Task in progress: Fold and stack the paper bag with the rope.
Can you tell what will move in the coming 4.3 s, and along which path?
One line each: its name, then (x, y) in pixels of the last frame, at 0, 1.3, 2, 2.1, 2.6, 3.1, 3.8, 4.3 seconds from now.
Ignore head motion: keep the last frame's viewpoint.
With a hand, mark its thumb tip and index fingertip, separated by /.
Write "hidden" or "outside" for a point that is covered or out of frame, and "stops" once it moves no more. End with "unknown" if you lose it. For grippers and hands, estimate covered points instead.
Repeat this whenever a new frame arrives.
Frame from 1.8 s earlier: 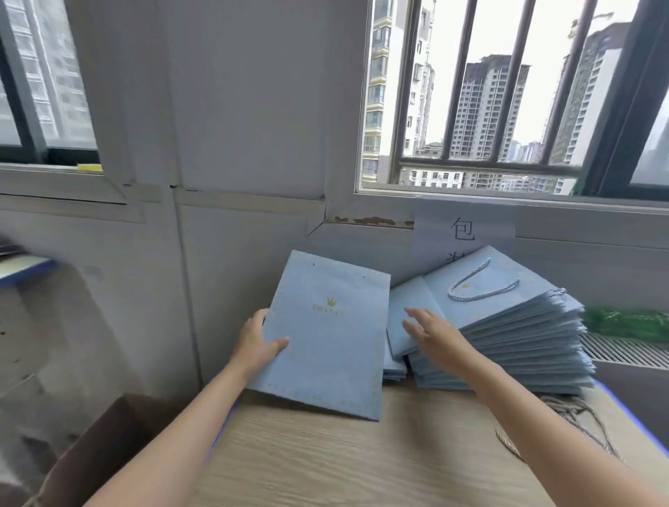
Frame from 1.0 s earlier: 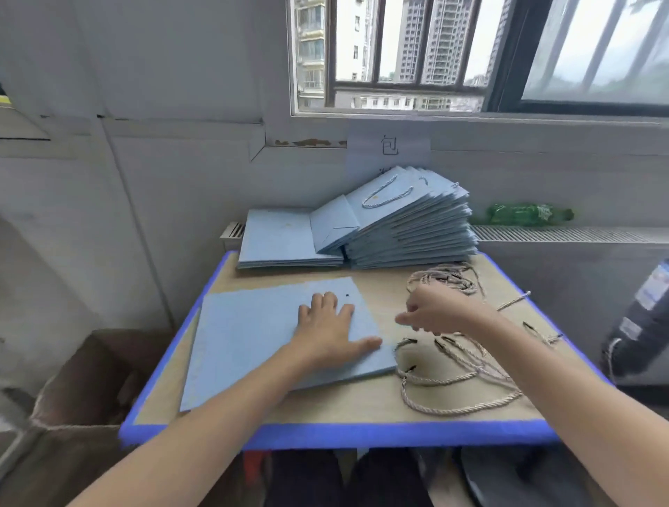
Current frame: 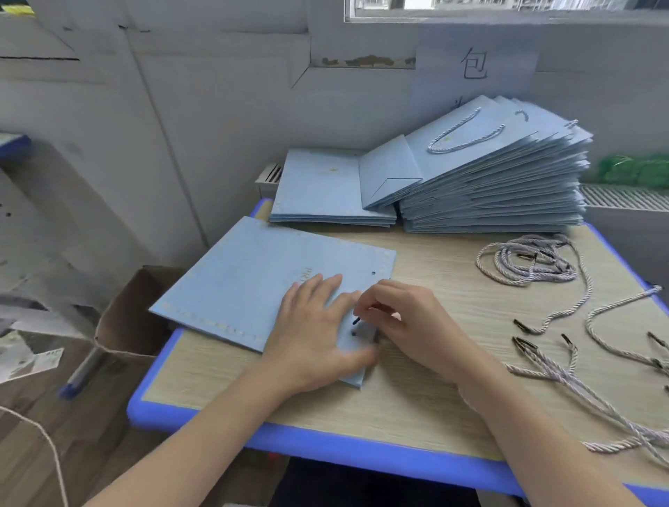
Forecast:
light blue paper bag: (277, 293) (264, 286) (256, 284) (256, 286) (271, 301) (275, 303) (277, 296) (274, 296)
twisted silver rope handle: (364, 317) (342, 302) (371, 290) (368, 285) (367, 280) (365, 276) (354, 290) (350, 292)
left hand: (376, 347)/(364, 284) (341, 305)/(330, 323) (352, 276)/(346, 257) (349, 276)/(343, 257) (382, 319)/(367, 279) (385, 320)/(370, 288) (369, 293)/(350, 305) (375, 296)/(357, 294)
right hand: (365, 311)/(356, 316) (336, 311)/(342, 325) (408, 279)/(393, 281) (403, 286)/(388, 285) (397, 273)/(402, 276) (371, 286)/(376, 287) (400, 264)/(381, 272) (405, 280)/(416, 284)

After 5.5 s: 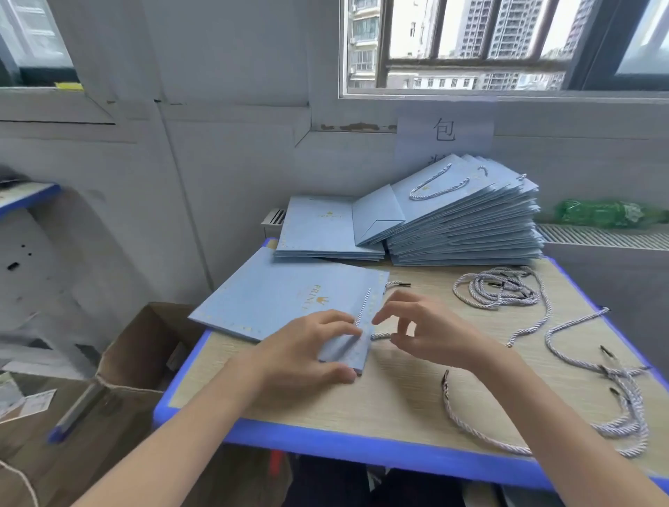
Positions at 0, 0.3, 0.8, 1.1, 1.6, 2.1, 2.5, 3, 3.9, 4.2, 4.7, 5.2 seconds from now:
light blue paper bag: (293, 303) (287, 294) (302, 330) (295, 359) (289, 331) (287, 323) (286, 317) (287, 317) (269, 309) (267, 312) (274, 322) (284, 333)
twisted silver rope handle: (365, 308) (364, 285) (416, 424) (334, 374) stops
twisted silver rope handle: (497, 443) (497, 443) (497, 443) (497, 443) (410, 320) (369, 323) (354, 359) (346, 357) (337, 314) (367, 311) (359, 311) (368, 309)
left hand: (361, 371)/(365, 330) (359, 297)/(355, 300) (394, 303)/(386, 280) (418, 366)/(384, 321) (382, 354)/(363, 316) (376, 361)/(356, 303) (371, 366)/(349, 331) (362, 353)/(343, 326) (344, 325)/(332, 313) (336, 296)/(337, 276) (364, 312)/(350, 296) (384, 345)/(371, 313)
right hand: (392, 333)/(372, 326) (371, 308)/(362, 305) (403, 273)/(394, 282) (431, 337)/(445, 349) (411, 319)/(413, 323) (365, 318)/(358, 319) (348, 344)/(339, 350) (369, 333)/(339, 350) (376, 330)/(395, 336) (398, 316)/(401, 325) (388, 320)/(386, 319) (371, 309)/(372, 313)

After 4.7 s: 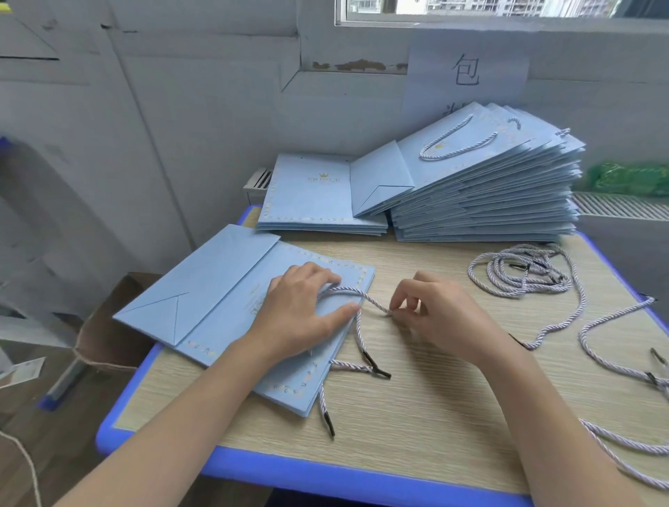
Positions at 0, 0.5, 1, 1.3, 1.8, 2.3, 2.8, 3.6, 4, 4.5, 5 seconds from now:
light blue paper bag: (251, 314) (262, 329) (262, 326) (265, 314) (253, 301) (257, 299) (287, 289) (315, 214) (337, 172) (376, 155) (370, 161)
twisted silver rope handle: (323, 402) (323, 402) (323, 402) (323, 402) (323, 402) (323, 402) (391, 340) (460, 168) (491, 110) (477, 129) (440, 144)
twisted silver rope handle: (355, 292) (364, 290) (352, 299) (343, 285) (329, 292) (337, 306) (392, 194) (300, 188) (273, 114) (295, 132) (296, 138)
left hand: (361, 305)/(345, 278) (385, 348)/(370, 301) (370, 320)/(350, 324) (349, 290)/(318, 320) (351, 297)/(341, 287) (352, 304)/(337, 310) (375, 202)/(365, 219) (275, 163)/(270, 170) (240, 87)/(239, 93) (277, 144)/(274, 151) (283, 157)/(280, 169)
right hand: (390, 309)/(388, 307) (370, 297)/(371, 302) (376, 297)/(359, 307) (386, 288)/(383, 286) (397, 291)/(401, 297) (361, 313)/(372, 319) (384, 237)/(376, 264) (485, 134)/(482, 148) (538, 39)/(544, 63) (490, 137)/(497, 148) (446, 158)/(449, 164)

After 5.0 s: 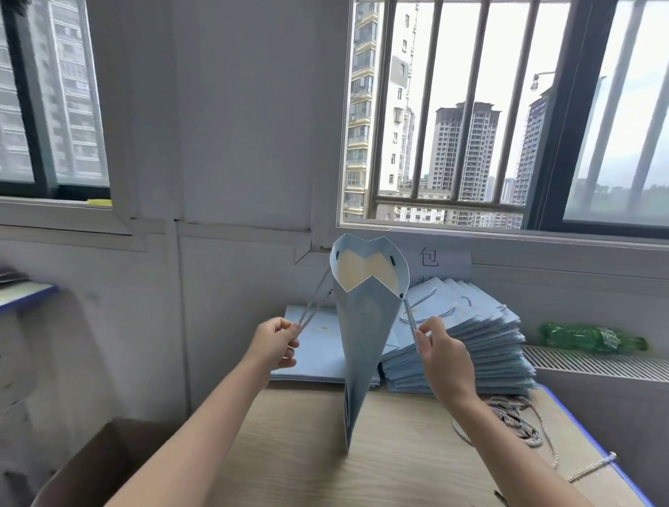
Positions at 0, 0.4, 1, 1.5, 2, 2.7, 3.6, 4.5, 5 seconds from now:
light blue paper bag: (364, 329) (356, 334) (366, 442) outside outside outside (327, 420) (405, 317) (405, 317)
twisted silver rope handle: (412, 319) (383, 313) hidden hidden hidden hidden hidden hidden hidden
twisted silver rope handle: (310, 312) (344, 307) (363, 429) outside outside outside (358, 383) (394, 317) (394, 317)
left hand: (299, 324)/(297, 333) (311, 297)/(321, 299) (335, 331)/(346, 336) (353, 425)/(350, 394) (354, 431)/(355, 397) (387, 436)/(387, 395) (355, 338)/(357, 316) (310, 350)/(273, 340) (280, 356)/(265, 349)
right hand: (417, 329)/(420, 333) (395, 299)/(397, 295) (421, 314)/(422, 337) (350, 422)/(344, 402) (356, 417)/(348, 401) (386, 424)/(385, 394) (383, 352)/(377, 328) (344, 356)/(341, 358) (367, 359)/(364, 358)

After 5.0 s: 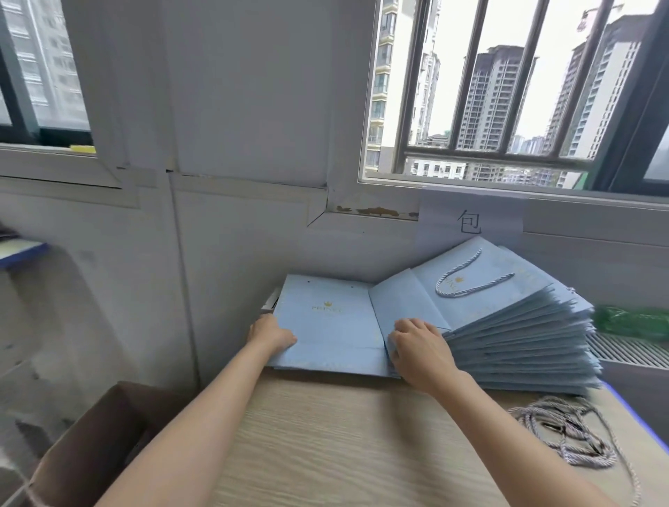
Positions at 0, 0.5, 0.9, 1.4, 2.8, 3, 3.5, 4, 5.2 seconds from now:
light blue paper bag: (329, 326) (299, 365) (362, 472) outside (310, 485) (308, 483) (307, 482) (310, 486) (293, 462)
twisted silver rope handle: hidden hidden outside outside outside outside outside outside (377, 500)
left hand: (291, 334)/(274, 325) (245, 331)/(246, 330) (332, 379)/(321, 365) outside/(457, 487) outside/(377, 463) outside/(376, 464) outside/(376, 464) outside/(383, 498) outside/(358, 469)
right hand: (394, 344)/(390, 341) (395, 306)/(398, 293) (437, 395)/(450, 406) outside outside outside outside outside (431, 489)/outside

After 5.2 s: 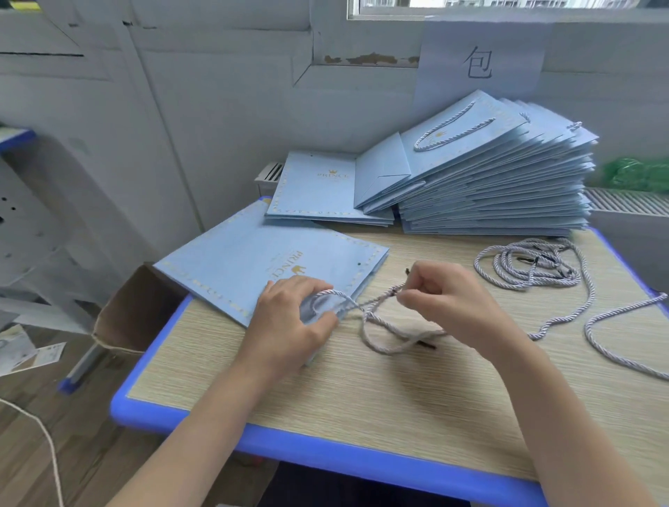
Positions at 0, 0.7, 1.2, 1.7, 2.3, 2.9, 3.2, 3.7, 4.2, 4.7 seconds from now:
light blue paper bag: (274, 272) (270, 273) (272, 285) (281, 301) (278, 301) (282, 295) (279, 294) (300, 287) (293, 297) (260, 231)
twisted silver rope handle: (350, 301) (361, 279) (364, 286) (375, 286) (372, 284) (358, 361) (371, 289) (369, 297) (369, 297) hidden
twisted silver rope handle: (397, 345) (412, 277) (436, 246) (436, 246) (436, 246) (436, 246) (436, 246) (436, 246) (436, 246) hidden
left hand: (340, 309)/(337, 286) (317, 276)/(347, 263) (377, 309)/(362, 276) (386, 323)/(371, 291) (382, 314)/(369, 289) (366, 286)/(355, 303) (370, 291)/(358, 298) (354, 304)/(351, 299) (327, 372)/(345, 313) (328, 218)/(321, 225)
right hand: (398, 295)/(409, 303) (428, 270)/(429, 269) (380, 298)/(380, 295) (386, 289)/(380, 285) (378, 289)/(375, 279) (407, 268)/(394, 275) (384, 294)/(389, 295) (425, 265)/(442, 281) (432, 278)/(420, 278) (372, 251)/(371, 235)

